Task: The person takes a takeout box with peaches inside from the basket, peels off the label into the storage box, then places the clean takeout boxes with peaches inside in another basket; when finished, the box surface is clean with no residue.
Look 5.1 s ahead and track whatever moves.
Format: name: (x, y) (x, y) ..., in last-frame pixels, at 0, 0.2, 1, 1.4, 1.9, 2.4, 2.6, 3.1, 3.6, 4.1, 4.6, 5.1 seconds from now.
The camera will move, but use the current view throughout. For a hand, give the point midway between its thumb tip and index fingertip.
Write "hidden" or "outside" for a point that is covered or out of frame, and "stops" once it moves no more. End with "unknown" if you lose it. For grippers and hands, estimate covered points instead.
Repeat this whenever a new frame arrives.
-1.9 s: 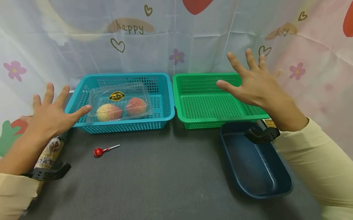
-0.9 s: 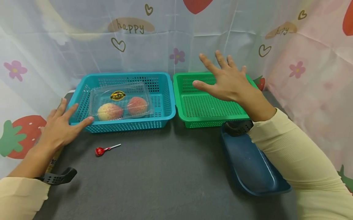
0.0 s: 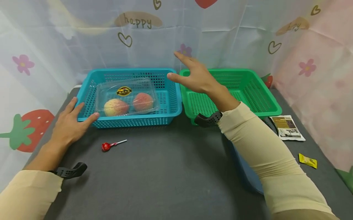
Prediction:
clear plastic takeout box with two peaches: (127, 97) (127, 97) (127, 97) (127, 97) (127, 97) (127, 96) (128, 95) (134, 95) (134, 90) (139, 86) (152, 96) (168, 126)
round black and yellow label sticker: (124, 91) (124, 91) (124, 91) (124, 91) (124, 91) (124, 90) (125, 89) (131, 89) (133, 81) (139, 75) (152, 84) (170, 114)
right hand: (170, 67) (164, 69) (146, 81) (144, 85) (141, 90) (142, 90) (143, 88) (150, 86) (157, 80) (166, 77) (184, 86) (202, 116)

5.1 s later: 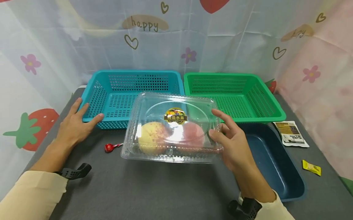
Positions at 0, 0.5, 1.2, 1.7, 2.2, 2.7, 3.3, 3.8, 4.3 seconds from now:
clear plastic takeout box with two peaches: (173, 128) (180, 154) (182, 162) stops
round black and yellow label sticker: (175, 117) (182, 143) (182, 152) stops
left hand: (97, 109) (98, 109) (97, 108) (96, 107) (108, 115) (126, 128) (145, 139) (155, 145) (159, 150)
right hand: (207, 120) (209, 142) (207, 150) (207, 149) (209, 146) stops

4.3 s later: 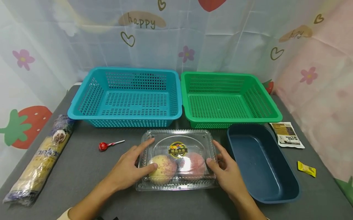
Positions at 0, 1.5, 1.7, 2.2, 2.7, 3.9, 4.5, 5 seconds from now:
round black and yellow label sticker: (178, 150) (178, 150) (178, 150) (177, 150) (177, 151) (217, 147) (243, 149) (251, 154)
right hand: (205, 146) (176, 136) (175, 138) (174, 140) (176, 140) (209, 136) (232, 137) (241, 143)

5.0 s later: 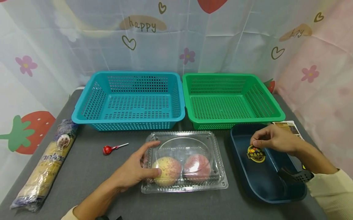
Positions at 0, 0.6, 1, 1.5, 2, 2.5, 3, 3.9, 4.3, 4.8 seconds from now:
clear plastic takeout box with two peaches: (184, 161) (183, 161) (184, 162) (183, 161) (183, 162) (183, 162) (183, 162) (190, 156) (199, 134) (220, 99)
round black and yellow label sticker: (256, 153) (253, 160) stops
left hand: (160, 153) (160, 153) (159, 153) (159, 153) (159, 153) (158, 154) (158, 154) (160, 146) (164, 122) (185, 88)
right hand: (244, 143) (242, 148) (241, 149) (244, 138) (251, 121) (262, 104) (263, 110) stops

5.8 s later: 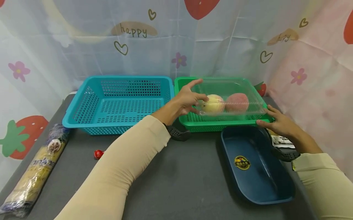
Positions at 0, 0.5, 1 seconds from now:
clear plastic takeout box with two peaches: (228, 98) (226, 103) (224, 105)
left hand: (202, 90) (202, 96) (202, 99)

